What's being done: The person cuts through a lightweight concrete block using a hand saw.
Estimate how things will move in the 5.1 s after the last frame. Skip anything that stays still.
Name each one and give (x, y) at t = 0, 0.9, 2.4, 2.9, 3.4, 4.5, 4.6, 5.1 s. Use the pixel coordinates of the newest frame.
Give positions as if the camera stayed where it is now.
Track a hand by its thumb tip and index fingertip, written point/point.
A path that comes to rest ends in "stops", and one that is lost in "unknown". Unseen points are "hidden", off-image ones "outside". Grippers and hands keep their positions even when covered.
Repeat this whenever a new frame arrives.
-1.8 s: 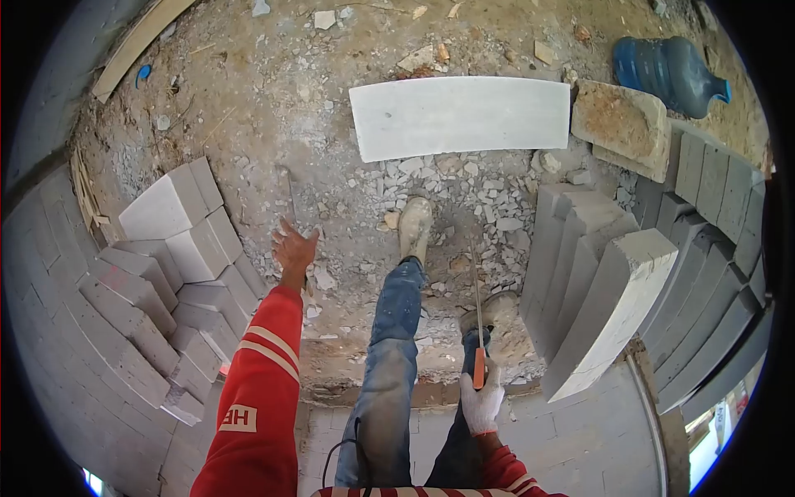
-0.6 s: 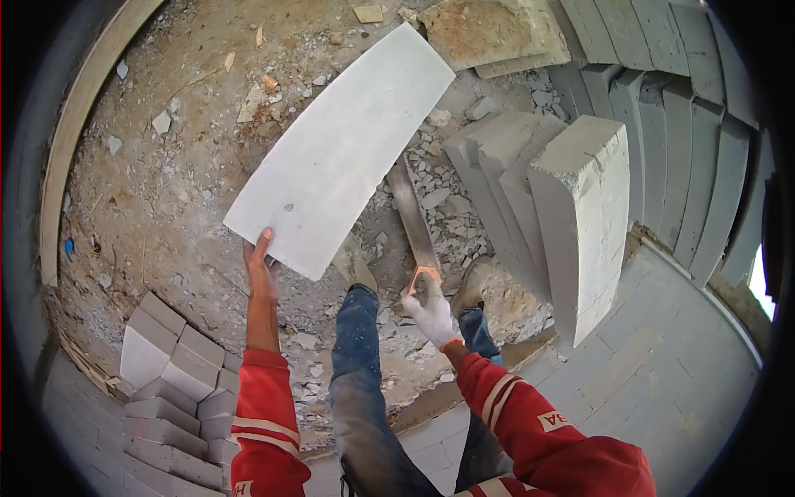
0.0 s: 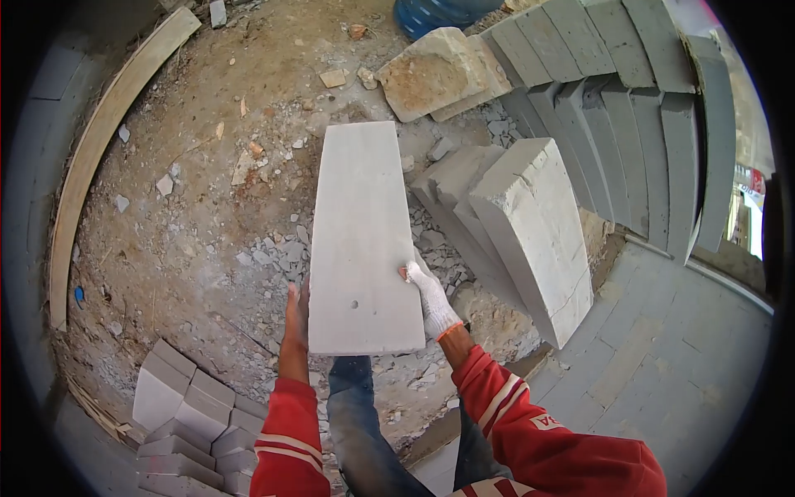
long white concrete block: (363, 236) (557, 334) (570, 259) stops
hand saw with orange handle: hidden hidden (406, 268) (431, 299) (592, 327) (636, 203) (642, 213) (609, 229)
left hand: (292, 286)/(319, 280) (530, 421)/(514, 384) (482, 407)/(471, 405) (476, 407)/(468, 405) (564, 351)/(529, 340) (565, 307)/(537, 317) (581, 259)/(564, 261) (548, 161)/(517, 165)
right hand: (408, 264)/(404, 257) (612, 380)/(601, 332) (435, 328)/(430, 317) (442, 344)/(450, 330) (611, 381)/(619, 372) (628, 278)/(633, 274) (633, 288)/(638, 284) (619, 299)/(628, 260)

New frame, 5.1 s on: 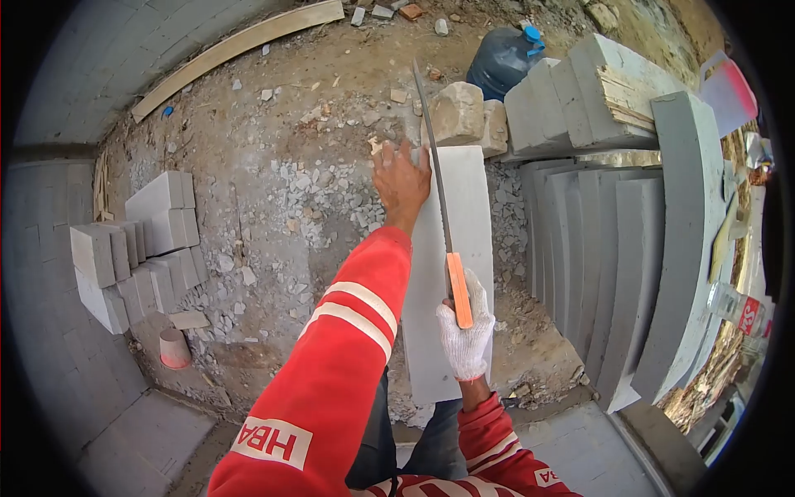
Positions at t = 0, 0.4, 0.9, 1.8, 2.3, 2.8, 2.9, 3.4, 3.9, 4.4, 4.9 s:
hand saw with orange handle: (443, 209) (448, 225) (449, 224) (439, 186) (440, 183) (443, 196) (443, 197) (448, 200) (450, 219) (444, 182) (441, 176)
left hand: (424, 147)/(403, 143) (427, 150)/(408, 147) (426, 152)/(408, 150) (415, 246)/(381, 229) stops
right hand: (440, 303)/(469, 268) (443, 329)/(466, 290) (454, 320)/(469, 289) (438, 285)/(458, 257) (436, 282)/(456, 257) (439, 292)/(457, 268) (440, 294)/(458, 269) (450, 293)/(466, 268) (456, 314)/(470, 288) (454, 280)/(467, 257) (446, 272)/(461, 247)

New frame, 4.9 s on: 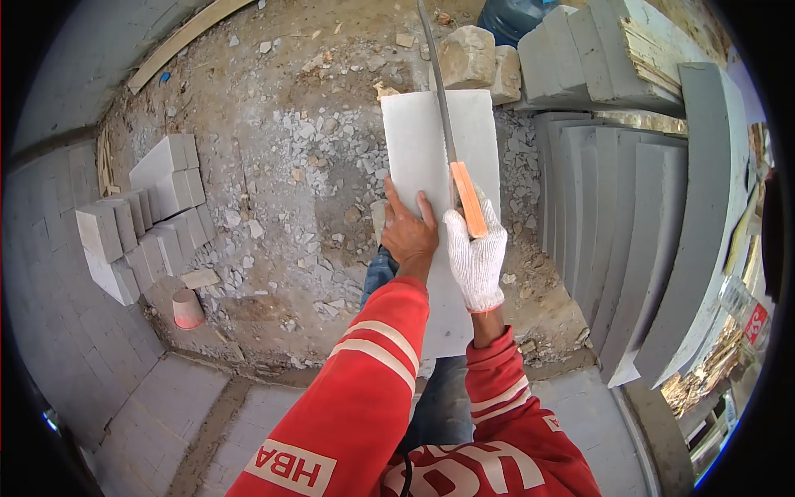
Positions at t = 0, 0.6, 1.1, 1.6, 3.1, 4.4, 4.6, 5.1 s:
hand saw with orange handle: (445, 121) (460, 196) (462, 204) (455, 194) (450, 158) (451, 164) (465, 255) (460, 236)
left hand: (419, 194)/(383, 178) (419, 235)/(389, 217) stops
right hand: (449, 224)/(466, 198) (462, 291)/(480, 259) (465, 290)/(481, 260) (459, 284)/(475, 255) (450, 268)/(462, 247) (454, 276)/(471, 247) (460, 343)/(477, 314) (456, 330)/(476, 302)

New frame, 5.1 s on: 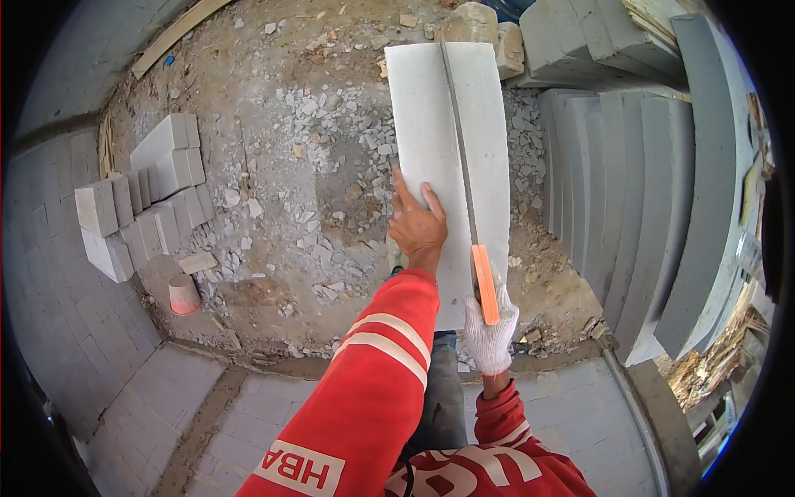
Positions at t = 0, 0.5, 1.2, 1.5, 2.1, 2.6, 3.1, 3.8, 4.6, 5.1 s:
hand saw with orange handle: (467, 186) (469, 200) (451, 98) (468, 176) (453, 96) (459, 134) (460, 155) (457, 100) (469, 191) (468, 191)
right hand: (465, 291)/(487, 258) (466, 293)/(484, 260) (458, 203)/(476, 173) (474, 277)/(492, 242) (468, 217)/(481, 188) (464, 255)/(482, 225) (462, 270)/(481, 238) (461, 207)/(471, 187) (468, 295)/(483, 266) (469, 290)/(487, 260)

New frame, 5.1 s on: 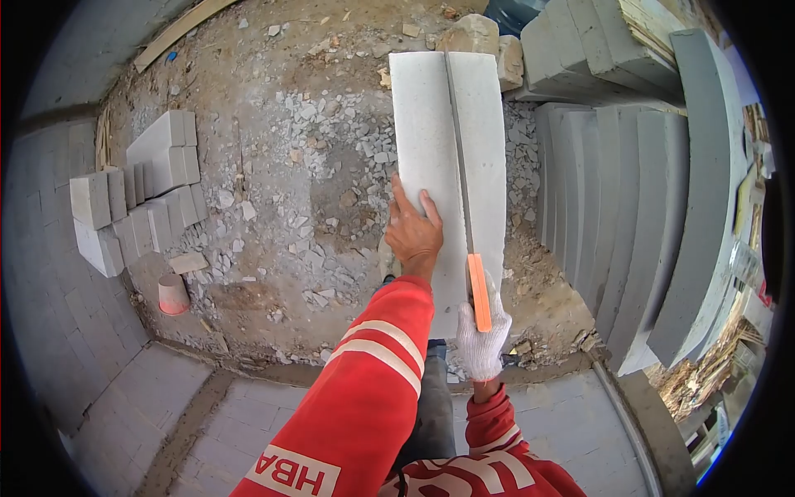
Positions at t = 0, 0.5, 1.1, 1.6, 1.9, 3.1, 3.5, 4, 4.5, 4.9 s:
hand saw with orange handle: (466, 199) (464, 177) (454, 107) (456, 144) (459, 182) (452, 97) (461, 149) (459, 148) (457, 155) (459, 210)
right hand: (464, 297)/(483, 268) (465, 279)/(482, 249) (461, 210)/(475, 183) (455, 253)/(473, 222) (458, 281)/(476, 253) (458, 209)/(473, 183) (467, 245)/(478, 224) (462, 259)/(478, 228) (454, 266)/(475, 240) (454, 314)/(471, 288)

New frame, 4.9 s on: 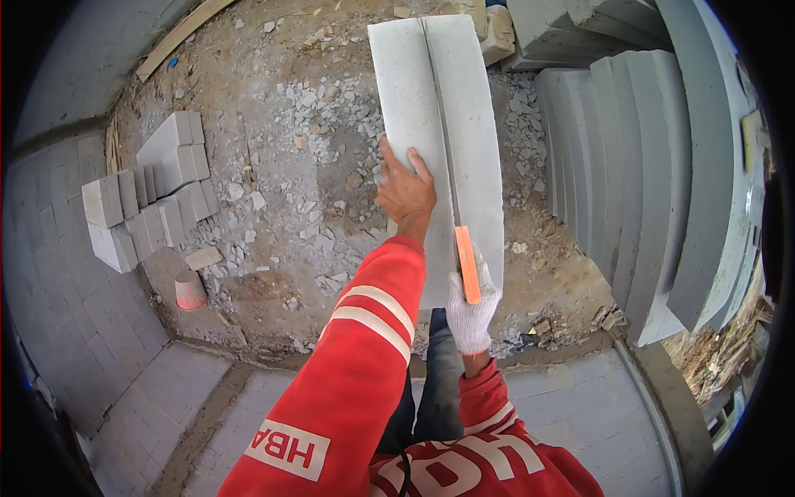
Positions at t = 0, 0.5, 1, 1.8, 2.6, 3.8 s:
hand saw with orange handle: (450, 165) (455, 184) (464, 201) (462, 198) (448, 147) (446, 126)
left hand: (411, 152)/(380, 141) (420, 223)/(390, 201) stops
right hand: (453, 275)/(469, 247) (457, 289)/(477, 260) (463, 300)/(479, 274) (461, 297)/(479, 272) (448, 253)/(469, 225) (449, 232)/(467, 204)

